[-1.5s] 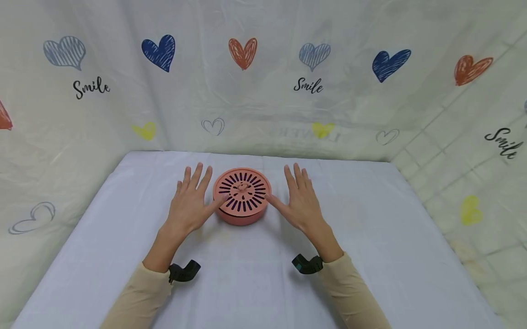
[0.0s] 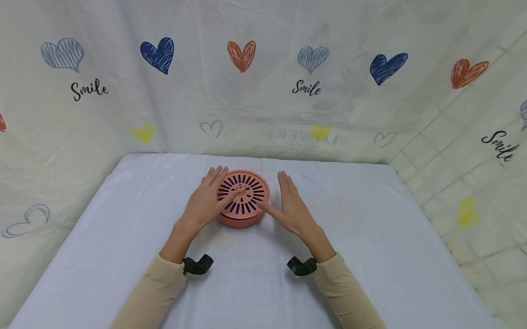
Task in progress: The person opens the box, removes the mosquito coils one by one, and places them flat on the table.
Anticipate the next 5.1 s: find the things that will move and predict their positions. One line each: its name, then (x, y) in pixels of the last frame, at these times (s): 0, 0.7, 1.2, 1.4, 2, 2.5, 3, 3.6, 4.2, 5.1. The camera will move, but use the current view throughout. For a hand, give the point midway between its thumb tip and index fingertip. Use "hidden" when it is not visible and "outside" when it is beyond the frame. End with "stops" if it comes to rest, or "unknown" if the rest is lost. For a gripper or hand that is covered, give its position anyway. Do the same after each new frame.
pink slotted round lid: (241, 194) (241, 194) (241, 194) (241, 194) (242, 194) (240, 193) (237, 192) (228, 186) (215, 184) (189, 179)
left hand: (239, 180) (245, 186) (248, 188) (249, 188) (248, 189) (245, 188) (244, 186) (233, 181) (219, 178) (190, 173)
right hand: (277, 187) (274, 191) (271, 195) (269, 197) (268, 204) stops

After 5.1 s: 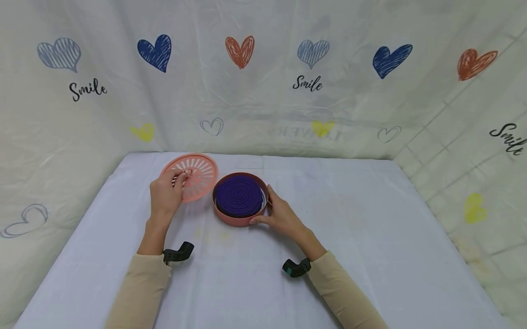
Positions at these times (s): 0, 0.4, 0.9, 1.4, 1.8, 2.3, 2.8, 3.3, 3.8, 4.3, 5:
pink slotted round lid: (189, 178) (182, 179) (178, 183) (177, 186) stops
left hand: (190, 172) (182, 174) (177, 178) (179, 182) (180, 184) (181, 185) (180, 185) (178, 178) (182, 175) (197, 181) (215, 187)

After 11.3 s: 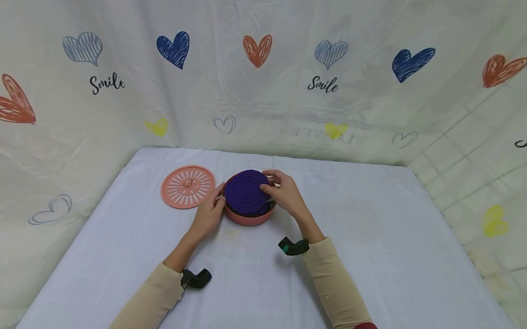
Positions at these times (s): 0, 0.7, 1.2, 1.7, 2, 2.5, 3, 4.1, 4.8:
purple mosquito coil: (248, 190) (248, 190) (251, 185) (257, 179) (261, 176) (268, 172) (278, 167) (290, 168) (290, 171)
right hand: (268, 180) (268, 180) (273, 176) (279, 171) (284, 169) (291, 167) (302, 165) (312, 168) (311, 169)

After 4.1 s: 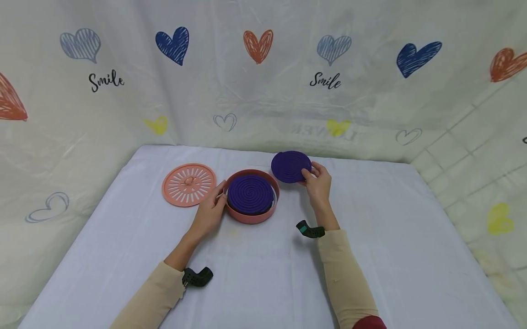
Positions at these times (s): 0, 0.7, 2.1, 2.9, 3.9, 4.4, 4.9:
right hand: (314, 165) (313, 167) (316, 169) (323, 169) (313, 161) (307, 161) (301, 162)

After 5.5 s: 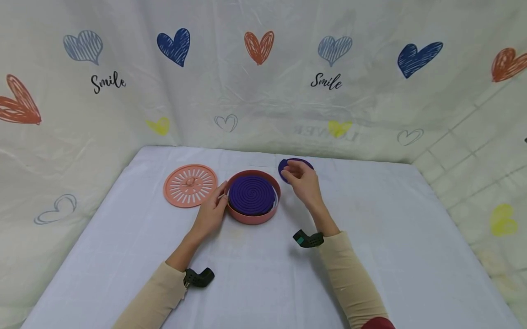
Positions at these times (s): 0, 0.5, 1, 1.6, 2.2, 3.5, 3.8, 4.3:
right hand: (291, 167) (284, 172) (278, 177) (273, 181) stops

